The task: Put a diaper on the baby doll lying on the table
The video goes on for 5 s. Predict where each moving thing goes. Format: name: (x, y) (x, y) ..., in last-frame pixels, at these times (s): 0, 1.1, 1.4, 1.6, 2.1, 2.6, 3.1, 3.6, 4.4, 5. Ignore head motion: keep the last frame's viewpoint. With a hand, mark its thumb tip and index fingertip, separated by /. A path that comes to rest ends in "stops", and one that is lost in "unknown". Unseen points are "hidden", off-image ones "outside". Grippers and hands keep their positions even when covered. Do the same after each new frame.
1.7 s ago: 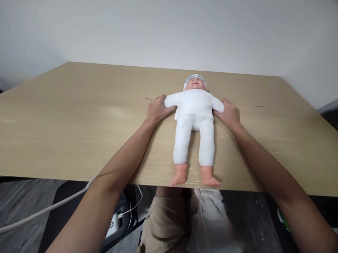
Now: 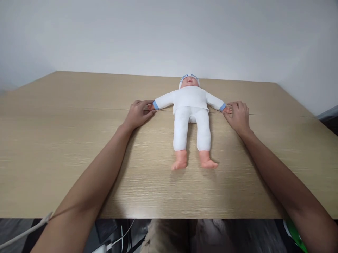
baby doll in white outfit: (191, 108) (191, 108) (191, 108) (191, 108) (191, 108) (191, 108) (191, 108) (191, 108) (193, 112) (195, 99)
white disposable diaper: (214, 235) (214, 235) (209, 240) outside (204, 220) (204, 226) (202, 222) (196, 210) (204, 217) (196, 155)
left hand: (154, 111)/(155, 103) (202, 248)/(199, 240) (212, 251)/(210, 244) outside outside/(189, 236) outside/(192, 226) outside/(191, 251) (181, 155)/(208, 148) (206, 147)/(217, 145) (219, 120)/(218, 102)
right hand: (224, 112)/(226, 106) (235, 237)/(227, 227) (218, 240)/(215, 228) outside outside (240, 246)/(237, 229) (180, 209)/(178, 180) (180, 206)/(179, 180) (177, 194)/(180, 166) (177, 138)/(179, 123)

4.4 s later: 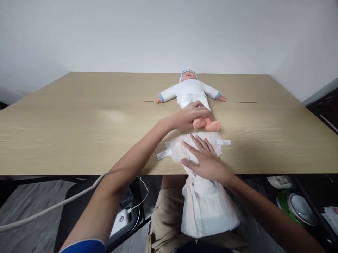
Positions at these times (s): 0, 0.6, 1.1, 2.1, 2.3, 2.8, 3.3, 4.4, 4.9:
baby doll in white outfit: (191, 98) (191, 85) (186, 81) (189, 97) (189, 97) stops
white disposable diaper: (202, 179) (195, 136) (190, 124) (189, 121) (189, 121) (189, 121) (188, 122) (189, 109) (189, 110)
left hand: (202, 124)/(211, 122) (208, 96)/(208, 85) (201, 87)/(199, 79) (182, 122)/(185, 113) (171, 128)/(178, 123) (171, 129)/(179, 129) (177, 132)/(180, 129) (184, 92)/(178, 99) (180, 93)/(172, 104)
right hand: (180, 160)/(182, 142) (179, 123)/(180, 111) (175, 105)/(175, 105) (207, 116)/(201, 107) (212, 123)/(203, 120) (213, 124)/(203, 121) (204, 130)/(196, 125) (198, 97)/(200, 103) (204, 103)/(205, 102)

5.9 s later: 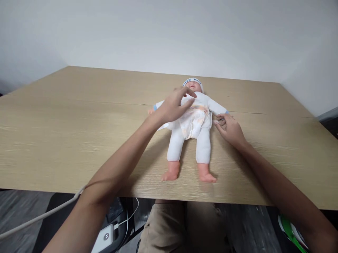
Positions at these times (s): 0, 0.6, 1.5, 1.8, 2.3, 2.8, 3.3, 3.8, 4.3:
white disposable diaper: (193, 122) (194, 128) (191, 129) (191, 129) (192, 130) (191, 130) (189, 123) (190, 125) (189, 127)
left hand: (192, 101)/(194, 99) (207, 117)/(206, 113) (208, 124)/(205, 113) (208, 124)/(204, 114) (207, 123)/(204, 113) (210, 122)/(209, 102) (163, 117)/(158, 115) (166, 124)/(158, 125) (163, 113)/(159, 114)
right hand: (215, 123)/(215, 119) (211, 125)/(217, 125) (204, 110)/(213, 115) (205, 108)/(210, 116) (207, 109)/(206, 114) (207, 128)/(200, 111) (202, 117)/(195, 102) (178, 111)/(173, 103) (175, 120)/(177, 126)

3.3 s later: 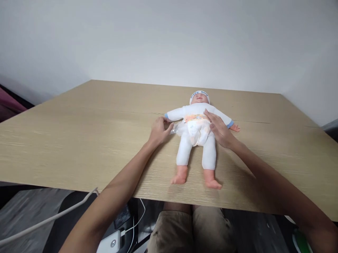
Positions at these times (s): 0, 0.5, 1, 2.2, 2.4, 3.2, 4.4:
left hand: (173, 124)/(168, 122) (175, 131)/(168, 132) (173, 120)/(169, 121) (187, 116)/(186, 114) (187, 118)/(186, 117) (199, 144)/(187, 144) (195, 139)/(188, 135)
right hand: (210, 124)/(203, 111) (186, 118)/(182, 111) (185, 127)/(186, 132) (192, 115)/(197, 119) (194, 116)/(197, 116) (205, 145)/(209, 146) (204, 145)/(210, 139)

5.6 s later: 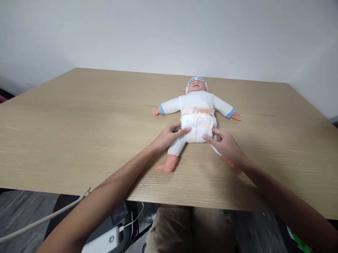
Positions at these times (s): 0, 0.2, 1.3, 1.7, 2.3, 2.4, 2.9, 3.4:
left hand: (193, 129)/(194, 127) (193, 131)/(191, 137) (192, 131)/(192, 126) (191, 132)/(192, 126) (190, 134)/(195, 126) (190, 133)/(194, 126) (181, 129)/(179, 128) (182, 128)/(178, 126)
right hand: (202, 136)/(210, 141) (201, 136)/(204, 141) (202, 138)/(204, 139) (202, 138)/(204, 139) (205, 138)/(209, 138) (206, 138)/(209, 138) (214, 133)/(214, 124) (210, 137)/(208, 121)

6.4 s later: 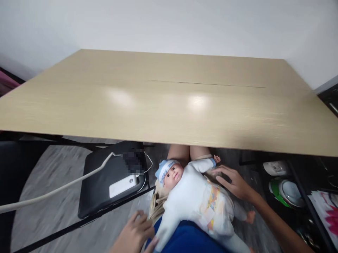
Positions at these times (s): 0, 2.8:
baby doll in white outfit: (203, 204) (190, 203)
white disposable diaper: (215, 209) (221, 170)
right hand: (216, 178)/(209, 174) (224, 185)/(224, 180)

